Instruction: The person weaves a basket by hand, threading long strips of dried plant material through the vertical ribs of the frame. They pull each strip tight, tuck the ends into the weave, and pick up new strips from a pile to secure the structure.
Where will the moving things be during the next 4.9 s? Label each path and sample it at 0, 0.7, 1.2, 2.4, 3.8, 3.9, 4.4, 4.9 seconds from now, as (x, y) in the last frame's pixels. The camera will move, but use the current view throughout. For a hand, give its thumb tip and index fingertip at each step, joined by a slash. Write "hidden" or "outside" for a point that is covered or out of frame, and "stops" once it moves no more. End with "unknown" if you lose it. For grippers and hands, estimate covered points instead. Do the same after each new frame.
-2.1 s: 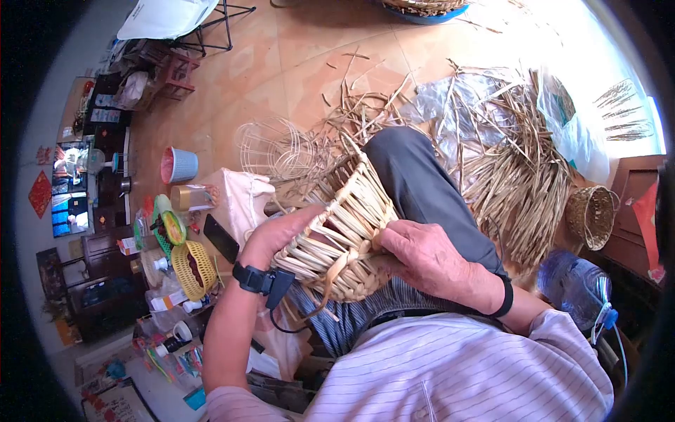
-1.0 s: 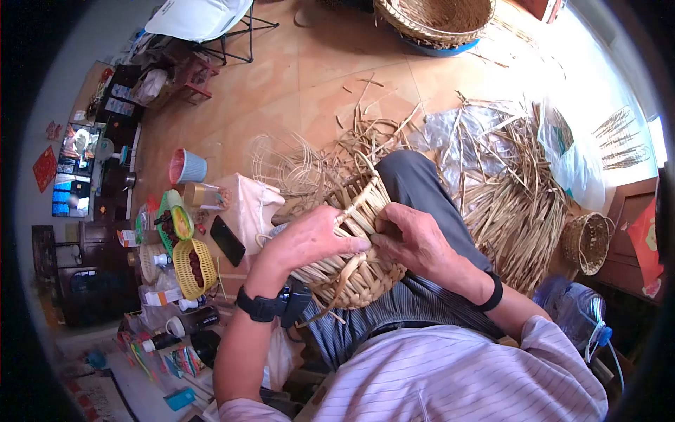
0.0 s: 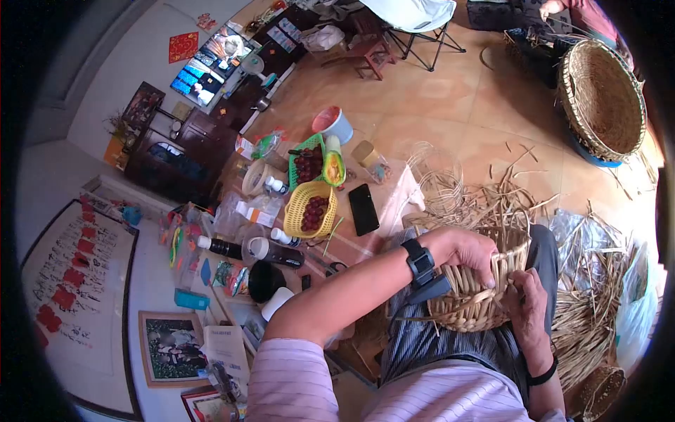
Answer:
broad dried plant strip: hidden hidden hidden (500, 309) (498, 299) (500, 300) (525, 296) (545, 284)
left hand: (490, 288)/(496, 285) (490, 284)/(505, 271) (493, 290)/(502, 272) (478, 295)/(488, 274) (475, 297)/(489, 275) (477, 296)/(491, 275) (478, 295)/(491, 275) (494, 272)/(492, 270)
right hand: (510, 292)/(513, 278) (510, 301)/(512, 285) (509, 301)/(509, 287) (494, 319)/(499, 308) (508, 307)/(519, 307) (511, 308)/(522, 308) (552, 295)/(559, 295) (516, 302)/(510, 291)

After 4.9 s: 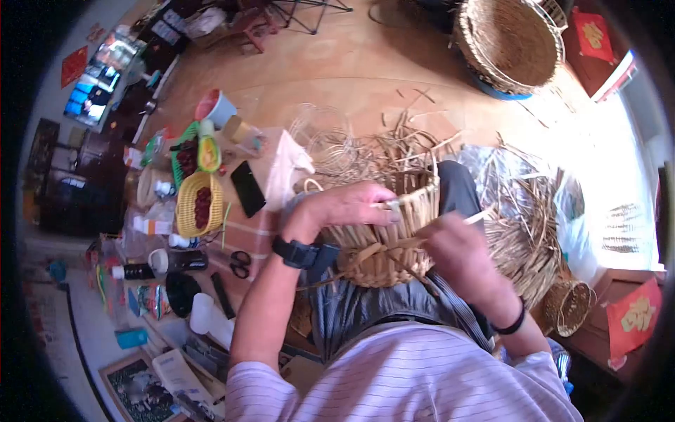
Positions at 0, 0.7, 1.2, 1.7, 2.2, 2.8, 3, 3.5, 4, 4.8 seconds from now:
small woven basket with loop handles: (380, 230) (383, 227) (382, 225) (379, 219) (401, 218) (379, 228) (371, 230) (376, 229) (374, 231) (390, 226)
dried plant strip: (359, 258) (460, 271) (456, 255) (460, 248) (476, 266) (442, 208) (442, 222) (433, 218) (433, 217) (418, 273)
broad dried plant strip: (464, 223) (451, 229) (451, 229) (458, 226) (409, 147) (407, 178) (417, 189) (421, 193) (420, 193) (416, 185)
left hand: (397, 222)/(396, 220) (402, 219)/(400, 218) (402, 223)/(397, 223) (430, 234)/(425, 224) (401, 225)/(400, 210) (364, 215)/(372, 196) (401, 230)/(385, 213) (402, 244)/(384, 224) (401, 243)/(384, 227) (398, 242)/(403, 215)
right hand: (433, 250)/(421, 240) (442, 250)/(437, 264) (451, 253)/(437, 267) (507, 234)/(491, 243) (490, 232)/(485, 235) (402, 255)/(403, 243) (406, 260)/(401, 246) (408, 264)/(408, 251) (410, 272)/(408, 259) (416, 242)/(426, 232)

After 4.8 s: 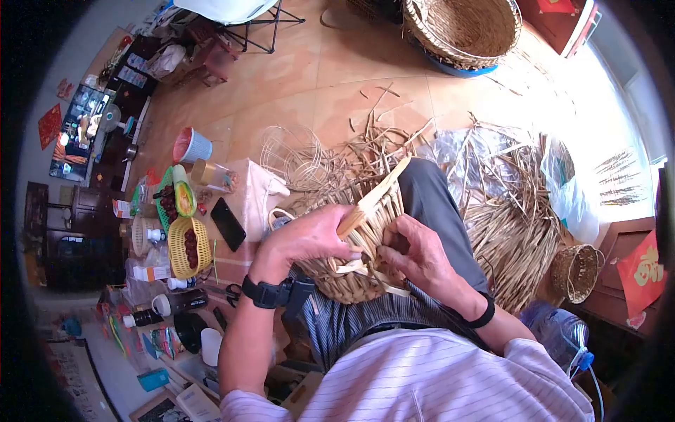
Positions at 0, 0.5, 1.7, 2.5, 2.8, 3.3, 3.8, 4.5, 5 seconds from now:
dried plant strip: (388, 285) (387, 293) (434, 236) (412, 242) (399, 242) (367, 241) stops
broad dried plant strip: (374, 195) (383, 195) (377, 199) (388, 201) (390, 211) (440, 186) (434, 197) (429, 210) (436, 247)
left hand: (361, 259)/(366, 229) (353, 263)/(358, 248) (365, 257)/(373, 237) (346, 258)/(347, 230) (351, 260)/(353, 242) (346, 248)/(353, 235) (334, 255)/(343, 228) (312, 270)/(315, 223) (312, 269)/(311, 243)
right hand: (382, 254)/(391, 242) (383, 267)/(389, 248) (477, 219)/(486, 217) (426, 226)/(434, 220) (356, 269)/(363, 248) (438, 195)/(430, 234) (435, 197)/(432, 222) (445, 191)/(443, 216) (507, 202)/(501, 209)

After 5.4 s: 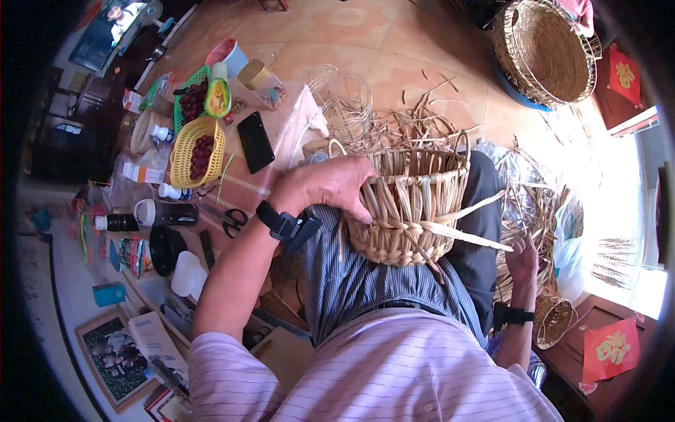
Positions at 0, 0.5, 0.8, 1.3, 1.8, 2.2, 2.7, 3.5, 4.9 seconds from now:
small woven basket with loop handles: (404, 206) (418, 201) (415, 189) (430, 200) (413, 203) (405, 202) (405, 208) (421, 194) (425, 200)
dried plant strip: (471, 209) (471, 209) (510, 207) (442, 218) (427, 207) hidden hidden (479, 230) (479, 230)
long thin dried plant strip: hidden (544, 245) (545, 199) (443, 183) (463, 116) (431, 161) (445, 183) (356, 146) hidden
left hand: (364, 223)/(369, 196) (448, 209)/(455, 192) (464, 213)/(463, 207) (394, 174)/(403, 182) (403, 164)/(403, 165) (412, 164)/(407, 175) (409, 196)/(414, 200) (323, 88)/(327, 86) (428, 218)/(425, 204)
right hand: (530, 230)/(527, 236) (555, 244)/(546, 239) (540, 221)/(533, 218) (462, 216)/(468, 215) (431, 231)/(438, 212) (434, 240)/(436, 214) (440, 239)/(437, 221) (453, 243)/(454, 223) (446, 231)/(451, 211)

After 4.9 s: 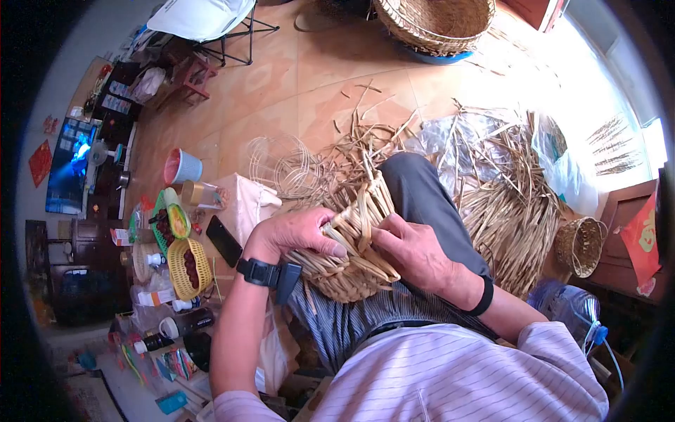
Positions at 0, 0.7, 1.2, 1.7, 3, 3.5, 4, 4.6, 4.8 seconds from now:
broad dried plant strip: hidden hidden hidden hidden (408, 213) (397, 217) (413, 222) (383, 242) (400, 256)
long thin dried plant strip: hidden hidden (443, 219) (389, 246) hidden hidden hidden hidden (367, 212)
left hand: (346, 258)/(354, 239) (353, 256)/(354, 211) (357, 256)/(356, 230) (356, 258)/(360, 242) (354, 253)/(353, 236) (360, 254)/(348, 237) (368, 255)/(345, 227) (358, 257)/(357, 239) (359, 262)/(357, 242)
right hand: (383, 253)/(374, 236) (387, 253)/(385, 239) (513, 206)/(505, 190) (408, 245)/(409, 237) (448, 191)/(451, 185) (395, 248)/(396, 231) (414, 251)/(411, 242) (397, 243)/(401, 222) (367, 240)/(372, 231)

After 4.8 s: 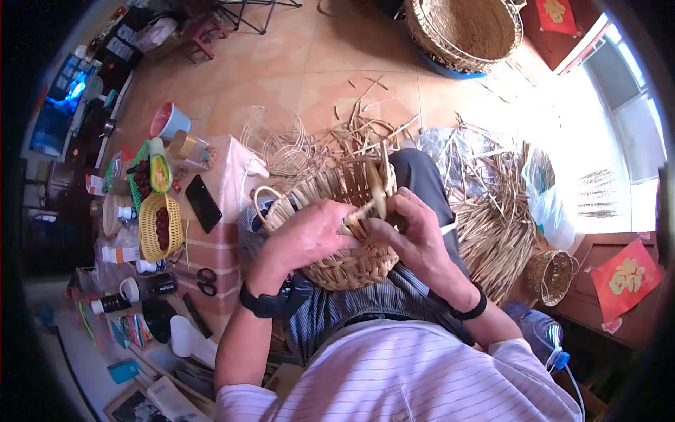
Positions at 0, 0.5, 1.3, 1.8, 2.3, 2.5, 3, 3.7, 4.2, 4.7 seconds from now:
broad dried plant strip: (445, 229) (445, 229) (435, 213) (326, 251) (297, 256) (317, 252) (320, 256) stops
long thin dried plant strip: (378, 195) (384, 232) (484, 239) (411, 254) (379, 261) (367, 257) (375, 262) (365, 246) (391, 274) (390, 289)
left hand: (356, 246)/(354, 226) (334, 245)/(337, 225) (398, 227)/(398, 225) (272, 227)/(293, 234) (276, 236)/(265, 227) (324, 216)/(321, 201) (354, 242)/(349, 225) (355, 237)/(343, 223) (357, 235)/(342, 218) (346, 242)/(358, 212)
right hand: (373, 223)/(378, 215) (416, 266)/(401, 287) (519, 218)/(504, 220) (426, 267)/(434, 277) (398, 277)/(410, 290) (381, 266)/(391, 283) (385, 275)/(393, 268) (365, 263)/(377, 260) (370, 242)/(382, 231) (372, 251)/(368, 232)

